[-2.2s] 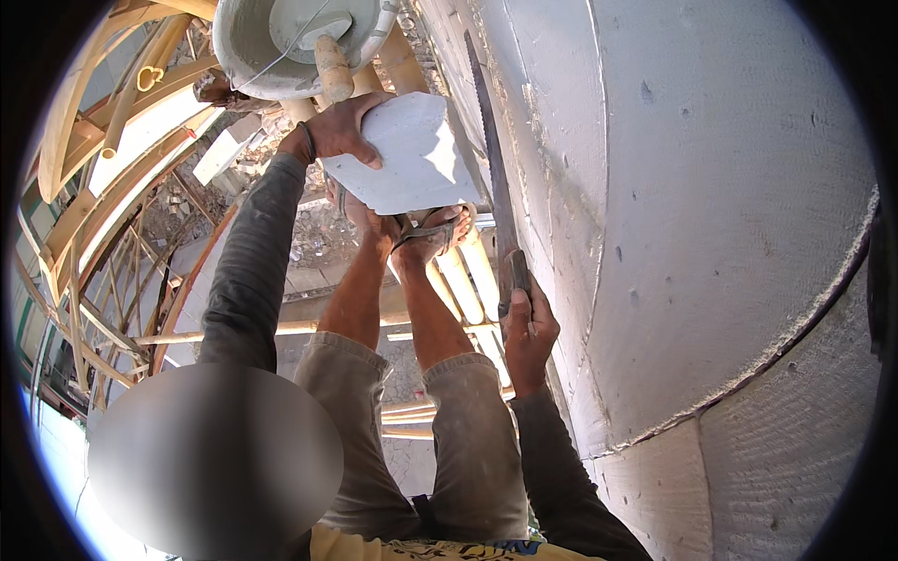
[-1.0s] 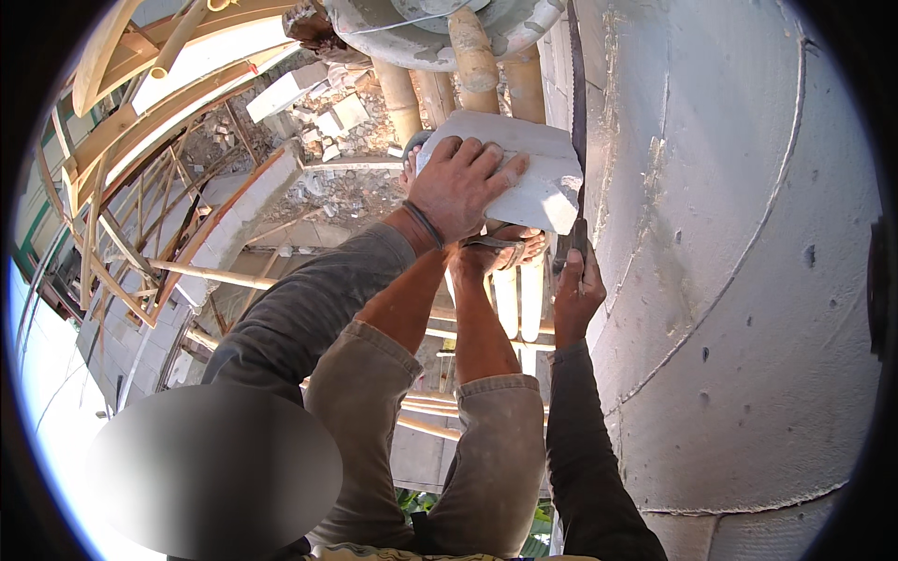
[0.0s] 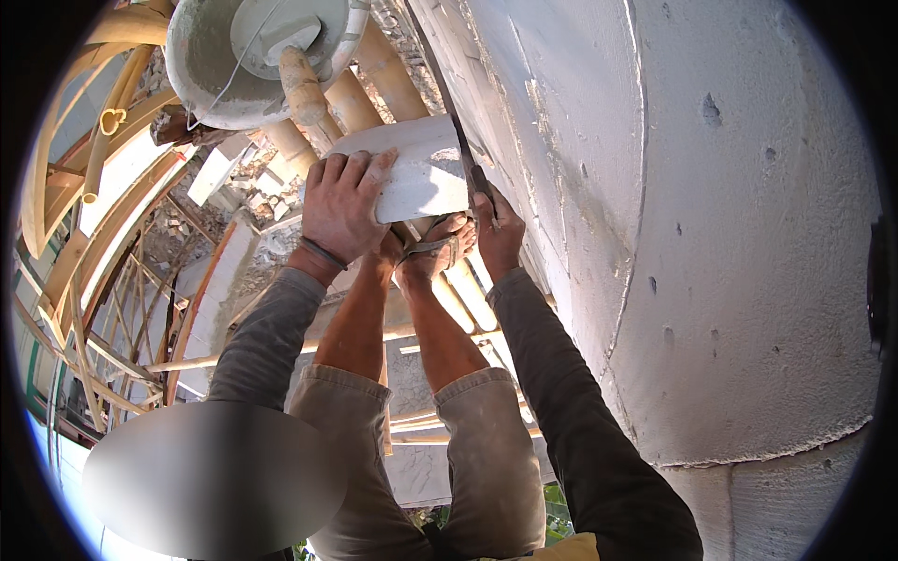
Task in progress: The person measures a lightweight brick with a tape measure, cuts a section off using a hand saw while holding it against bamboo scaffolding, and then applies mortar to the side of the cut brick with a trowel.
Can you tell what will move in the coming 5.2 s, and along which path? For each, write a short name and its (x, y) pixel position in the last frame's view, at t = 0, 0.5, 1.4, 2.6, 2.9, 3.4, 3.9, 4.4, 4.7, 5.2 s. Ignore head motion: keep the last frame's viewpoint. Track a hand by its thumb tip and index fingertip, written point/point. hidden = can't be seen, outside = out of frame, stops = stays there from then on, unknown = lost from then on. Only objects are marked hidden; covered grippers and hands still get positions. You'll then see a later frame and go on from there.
white lightweight brick: (403, 168) (400, 178) (395, 157) (395, 154) (399, 153) (401, 155) (401, 156) (406, 152) stops
hand saw: (452, 112) (476, 148) (468, 171) (462, 175) (461, 160) (467, 143) (471, 163) (458, 127) (463, 129) (465, 132)
left hand: (373, 214)/(386, 148) (372, 204)/(383, 130) (419, 206)/(394, 123) (414, 206)/(391, 122) (416, 205)/(395, 121) (420, 205)/(395, 123) (423, 208)/(401, 122) unknown
right hand: (477, 201)/(485, 185) (501, 225)/(507, 210) (496, 272)/(505, 253) (491, 255)/(499, 235) (489, 242)/(497, 225) (500, 225)/(506, 214) (506, 246)/(510, 231) (478, 210)/(490, 194) (478, 204)/(487, 191) (492, 212)/(501, 202)

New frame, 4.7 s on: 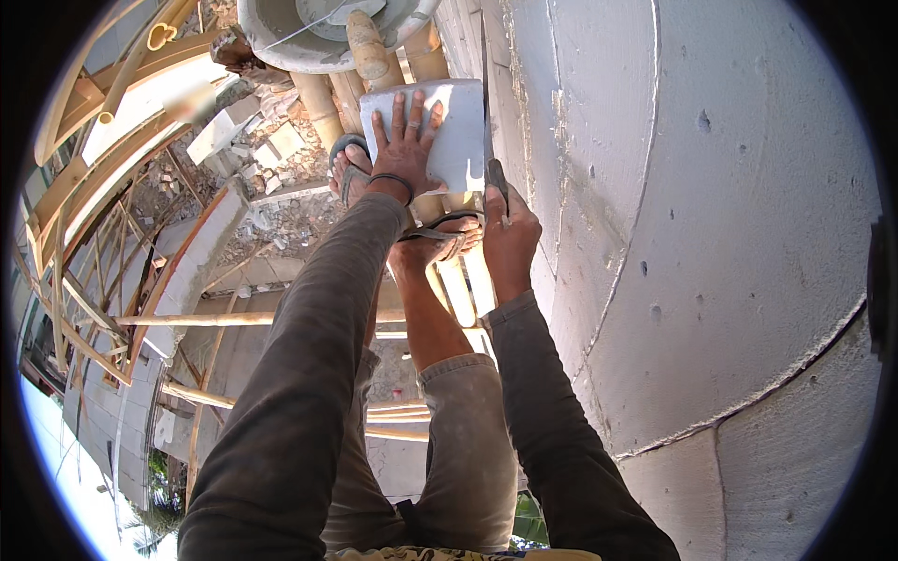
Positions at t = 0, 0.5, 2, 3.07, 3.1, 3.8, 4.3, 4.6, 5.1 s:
white lightweight brick: (429, 136) (430, 138) (420, 144) (429, 170) (428, 171) (417, 172) (445, 171) (427, 167) (438, 172)
hand saw: (488, 123) (488, 127) (480, 146) (495, 155) (491, 155) (474, 153) (498, 121) (480, 141) (483, 113)
left hand: (444, 189)/(438, 106) (439, 189)/(427, 108) (418, 139)/(412, 84) (447, 198)/(434, 151) (448, 200)/(435, 152) (423, 198)/(432, 157) (451, 201)/(449, 156) (428, 204)/(426, 148) (448, 217)/(444, 162)
right hand: (490, 190)/(497, 183) (500, 200)/(508, 195) (495, 215)/(499, 209) (510, 276)/(525, 252) (508, 276)/(524, 252) (497, 231)/(506, 213) (507, 201)/(515, 188) (489, 228)/(502, 209) (505, 196)/(512, 186)

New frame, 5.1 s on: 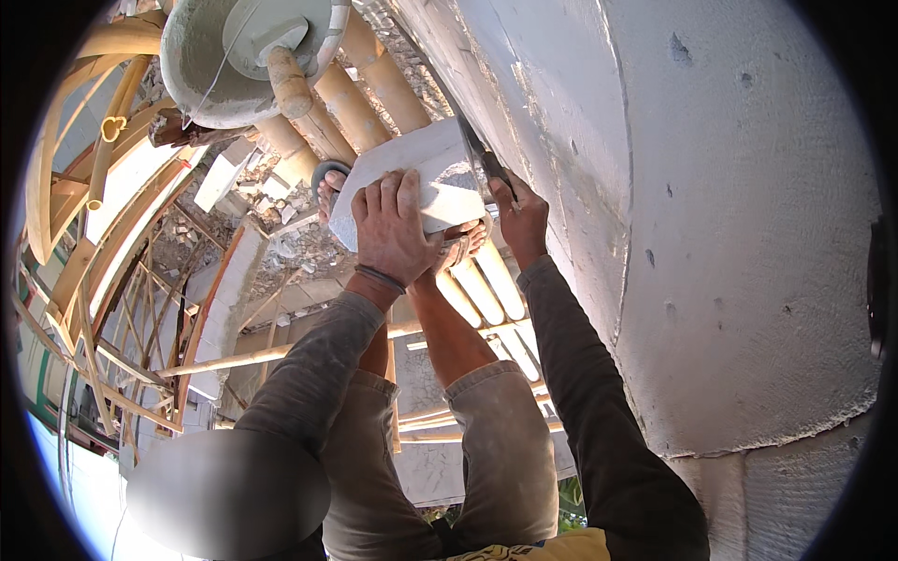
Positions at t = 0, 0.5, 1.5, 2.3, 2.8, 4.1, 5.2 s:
white lightweight brick: (413, 182) (429, 217) (386, 154) (382, 164) (377, 148) (386, 173) (385, 176)
hand saw: (452, 105) (478, 148) (482, 120) (471, 129) (456, 123) (450, 129) (447, 125)
left hand: (437, 227)/(414, 172) (428, 204)/(408, 163) (373, 185)/(377, 125) (377, 195)/(382, 138) (364, 174)/(377, 106) (380, 212)/(388, 157) (383, 215)/(388, 161)
right hand: (496, 188)/(503, 175) (510, 224)/(509, 215) (514, 237)/(533, 201) (511, 273)/(526, 237) (497, 242)/(508, 211) (477, 235)/(491, 208) (472, 213)/(486, 186)

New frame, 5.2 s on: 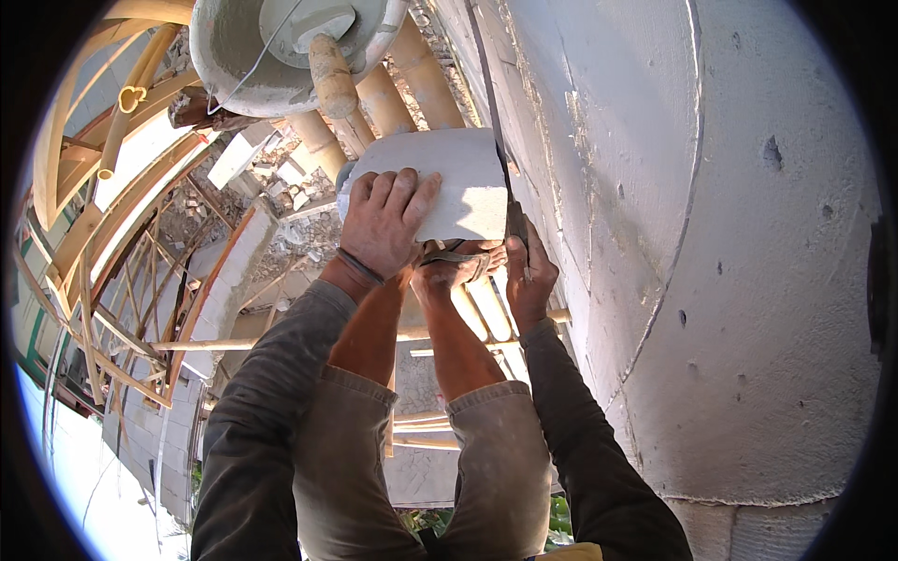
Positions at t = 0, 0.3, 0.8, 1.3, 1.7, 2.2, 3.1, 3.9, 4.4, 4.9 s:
white lightweight brick: (432, 185) (442, 182) (429, 183) (308, 400) (279, 468) (363, 510) (217, 530) (359, 292) (338, 271) (385, 302)
hand saw: (500, 140) (507, 125) (521, 134) (554, 266) (508, 359) (431, 503) (480, 83) hidden hidden hidden
left hand: (422, 225)/(439, 171) (428, 222)/(445, 167) (419, 217)/(426, 157) (239, 434)/(228, 333) (189, 481)/(204, 375) (275, 483)/(353, 434) outside/(143, 452) (364, 363)/(303, 285) (361, 344)/(299, 288) (423, 347)/(330, 306)
right hand: (513, 236)/(529, 210) (520, 222)/(536, 200) (528, 229)/(539, 213) (556, 369)/(565, 341) (566, 560)/(577, 514) outside outside/(646, 557) unknown

